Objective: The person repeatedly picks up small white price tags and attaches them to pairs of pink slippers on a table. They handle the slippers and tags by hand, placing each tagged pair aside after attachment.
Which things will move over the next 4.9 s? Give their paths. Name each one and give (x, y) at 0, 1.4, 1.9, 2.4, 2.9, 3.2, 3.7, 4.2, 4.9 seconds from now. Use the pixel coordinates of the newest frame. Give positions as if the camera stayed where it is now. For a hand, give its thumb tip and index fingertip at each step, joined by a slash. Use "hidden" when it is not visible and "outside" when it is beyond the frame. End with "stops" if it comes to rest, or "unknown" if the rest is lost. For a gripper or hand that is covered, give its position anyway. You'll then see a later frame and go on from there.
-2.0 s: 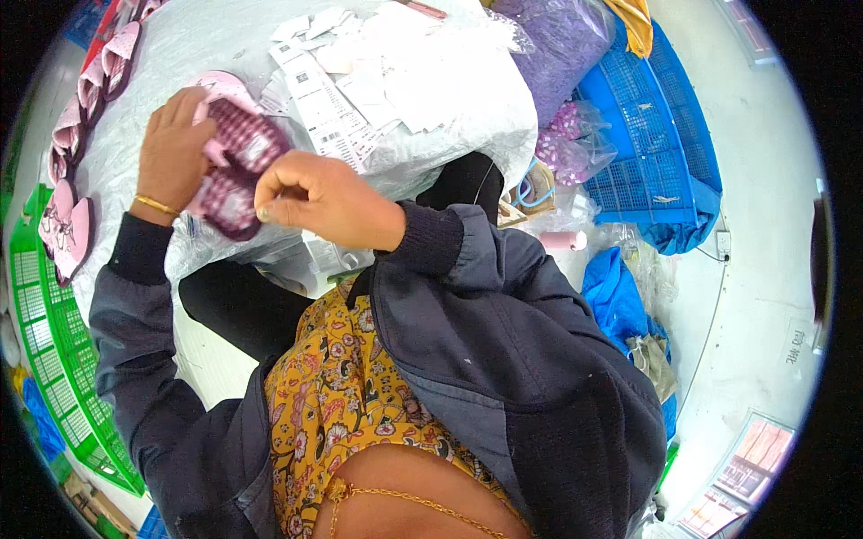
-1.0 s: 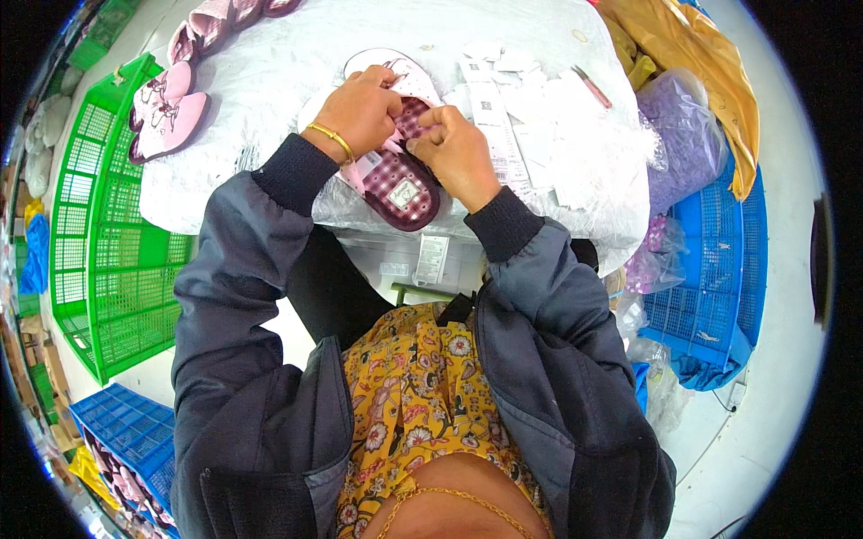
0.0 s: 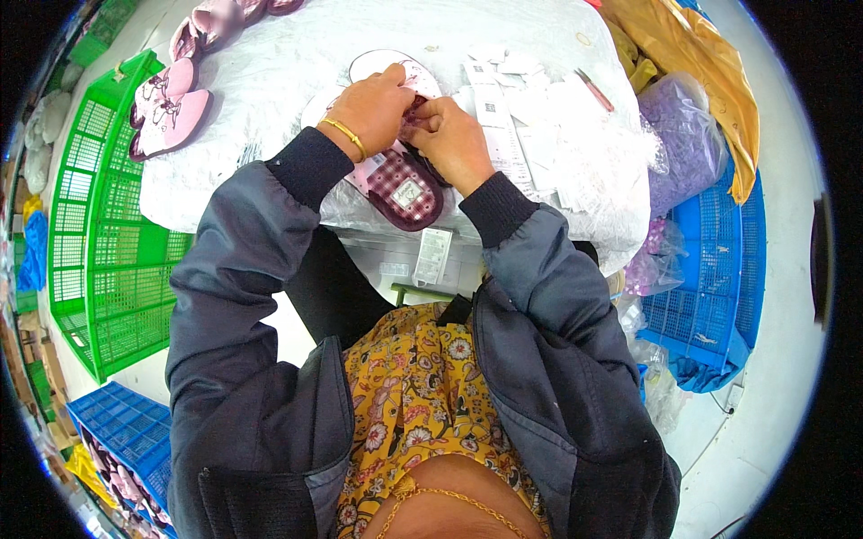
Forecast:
pair of pink slippers: (401, 143) (394, 139) (394, 138) (392, 137) (403, 132) (404, 131) (395, 134) (388, 129) (388, 129)
bundle of paper tags: (433, 255) (441, 256) (442, 257) (438, 251) (439, 246) (447, 251) (429, 164) (433, 196) (435, 198)
left hand: (397, 112)/(398, 106) (374, 147)/(386, 132) (374, 148)/(388, 131) (375, 123)/(378, 116) (373, 111)/(370, 106) (375, 112)/(373, 108) (384, 123)/(384, 117) (377, 147)/(383, 143) (395, 148)/(398, 148)
right hand: (407, 131)/(423, 120) (408, 159)/(405, 140) (407, 149)/(405, 133) (420, 148)/(429, 130) (442, 236)/(443, 221) (442, 230)/(443, 235) (428, 178)/(444, 147) (429, 190)/(431, 165) (427, 173)/(425, 166)

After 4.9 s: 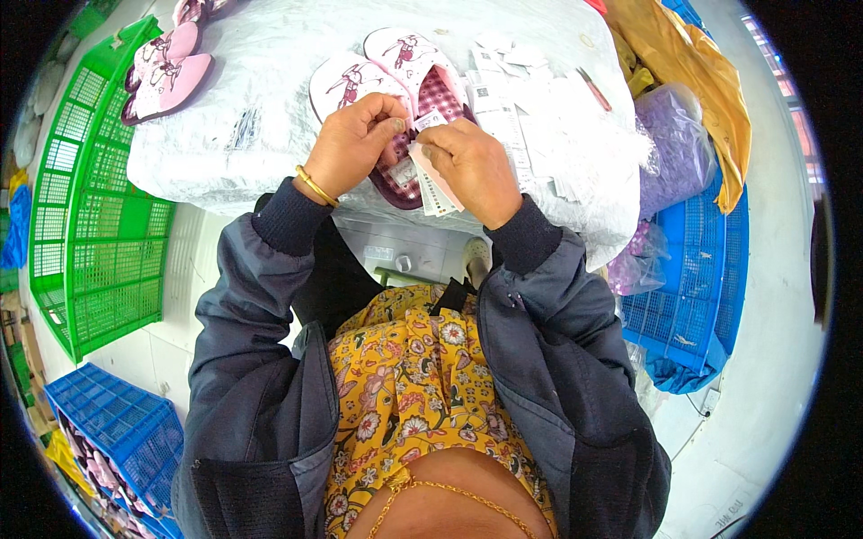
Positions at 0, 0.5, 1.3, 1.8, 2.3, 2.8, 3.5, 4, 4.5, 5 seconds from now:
pair of pink slippers: (167, 74) (167, 74) (167, 74) (167, 74) (167, 74) (167, 74) (167, 74) (188, 71) (184, 68) (344, 82)
bundle of paper tags: (436, 175) (439, 170) (438, 173) (436, 176) (436, 158) (454, 147) hidden hidden hidden hidden
left hand: (399, 123)/(402, 124) (406, 128)/(413, 122) (413, 138)/(419, 130) (411, 134)/(415, 129) (365, 103)/(368, 94) (307, 101)/(298, 92) (301, 94)/(292, 78) (171, 68)/(160, 62) (162, 56)/(166, 52) (288, 68)/(304, 66)
right hand: (429, 150)/(428, 144) (432, 140)/(441, 134) (434, 137)/(440, 134) (423, 141)/(431, 133) (413, 111)/(432, 96) (424, 87)/(421, 68) outside (479, 101)/(471, 95) (498, 151)/(488, 141) (574, 223)/(576, 209)

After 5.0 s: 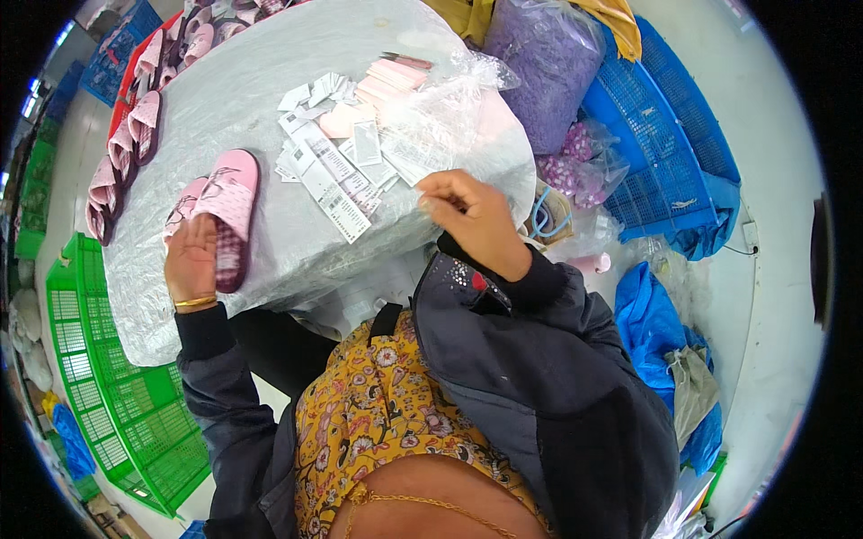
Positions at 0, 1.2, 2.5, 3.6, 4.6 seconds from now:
pale pink paper tag: hidden hidden (341, 121) (357, 146) (368, 163)
left hand: (175, 233)/(184, 224) (462, 155)/(465, 125) (333, 128)/(337, 109) (350, 178)/(345, 170) (367, 199)/(362, 191)
right hand: (428, 204)/(425, 189) (474, 303)/(473, 294) (458, 245)/(453, 238) (393, 190)/(390, 163) (391, 201)/(391, 196)

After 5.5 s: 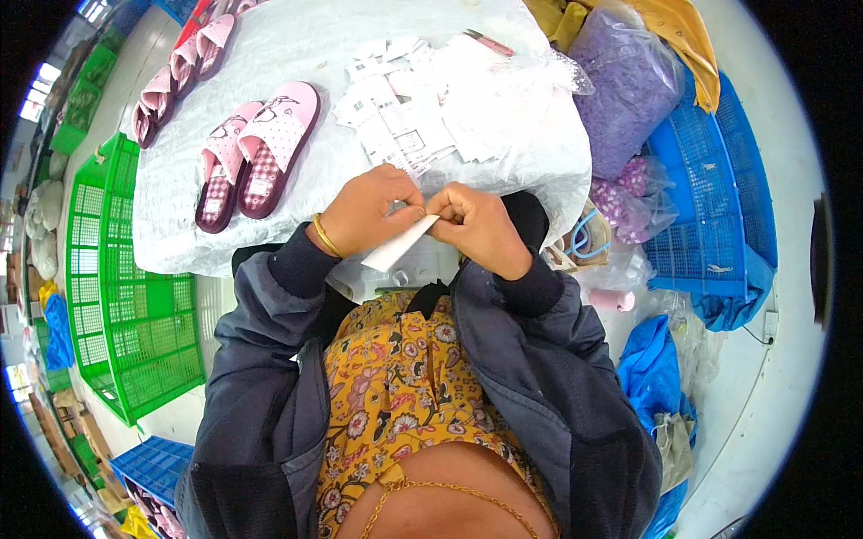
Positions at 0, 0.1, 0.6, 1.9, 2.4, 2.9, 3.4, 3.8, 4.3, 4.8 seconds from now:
long white price tag: (388, 155) (388, 155) (393, 173) (385, 242) (395, 236) (393, 224) (404, 207) (398, 215) (414, 213) (430, 212)
left hand: (413, 212)/(413, 208) (403, 209)/(401, 205) (379, 190)/(382, 164) (395, 210)/(394, 207) (397, 195)/(398, 194) (393, 192)/(387, 192) (401, 206)/(397, 203) (406, 212)/(401, 210) (400, 214)/(397, 217) (405, 106)/(396, 99)
right hand: (432, 225)/(431, 212) (443, 221)/(440, 202) (431, 197)/(434, 191) (410, 211)/(412, 197) (421, 196)/(423, 189) (416, 209)/(422, 184) (418, 207)/(417, 194) (417, 211)/(416, 205) (416, 230)/(418, 226) (432, 207)/(435, 205)

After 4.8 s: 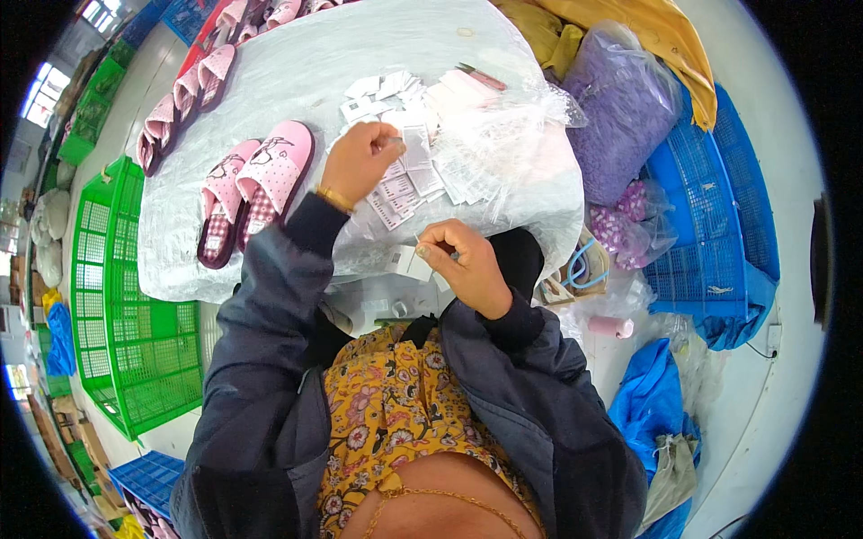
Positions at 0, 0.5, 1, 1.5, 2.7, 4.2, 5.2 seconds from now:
long white price tag: (413, 264) (422, 259) (419, 259) (397, 244) (392, 249) (384, 261) (393, 277)
white paper tag: (417, 146) (411, 147) (385, 151) (367, 170) (376, 218) (383, 215) (383, 238)
left hand: (397, 147)/(389, 139) (405, 121)/(392, 125) (373, 117)/(365, 118) (348, 134)/(338, 141) (361, 193)/(358, 179) (371, 211)/(371, 199) (380, 220)/(386, 217)
right hand: (422, 251)/(426, 249) (437, 249)/(441, 245) (425, 246)/(428, 243) (413, 225)/(413, 222) (383, 210)/(394, 178) (401, 215)/(395, 198) (396, 233)/(395, 225)

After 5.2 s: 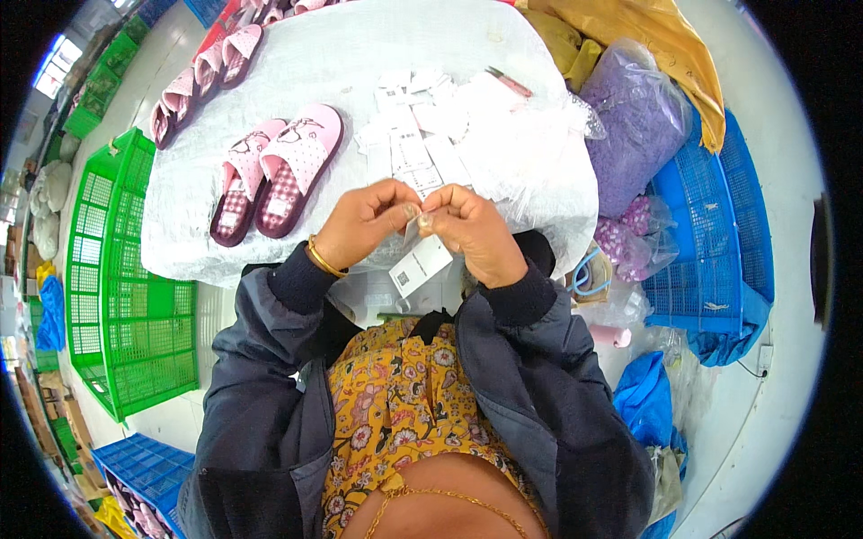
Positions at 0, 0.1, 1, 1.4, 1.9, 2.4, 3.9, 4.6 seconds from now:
pair of pink slippers: (275, 172) (275, 172) (275, 172) (275, 172) (275, 172) (275, 172) (281, 175) (309, 170)
long white price tag: (419, 265) (417, 261) (423, 229) (443, 253) (429, 239) (427, 248) (329, 257) (304, 237)
small white label: hidden hidden (406, 94) (415, 133) (440, 181) (427, 211) hidden hidden
left hand: (411, 208)/(415, 206) (413, 216)/(415, 218) (405, 105)/(403, 97) (403, 136)/(404, 127) (423, 188)/(433, 170) (416, 213)/(420, 209) (253, 173)/(273, 158) (285, 162)/(294, 142)
right hand: (427, 222)/(425, 215) (424, 225)/(424, 217) (445, 226)/(445, 223) (447, 210)/(452, 188) (438, 198)/(446, 175) (431, 218)/(437, 205) (355, 240)/(357, 236) (326, 164)/(313, 164)

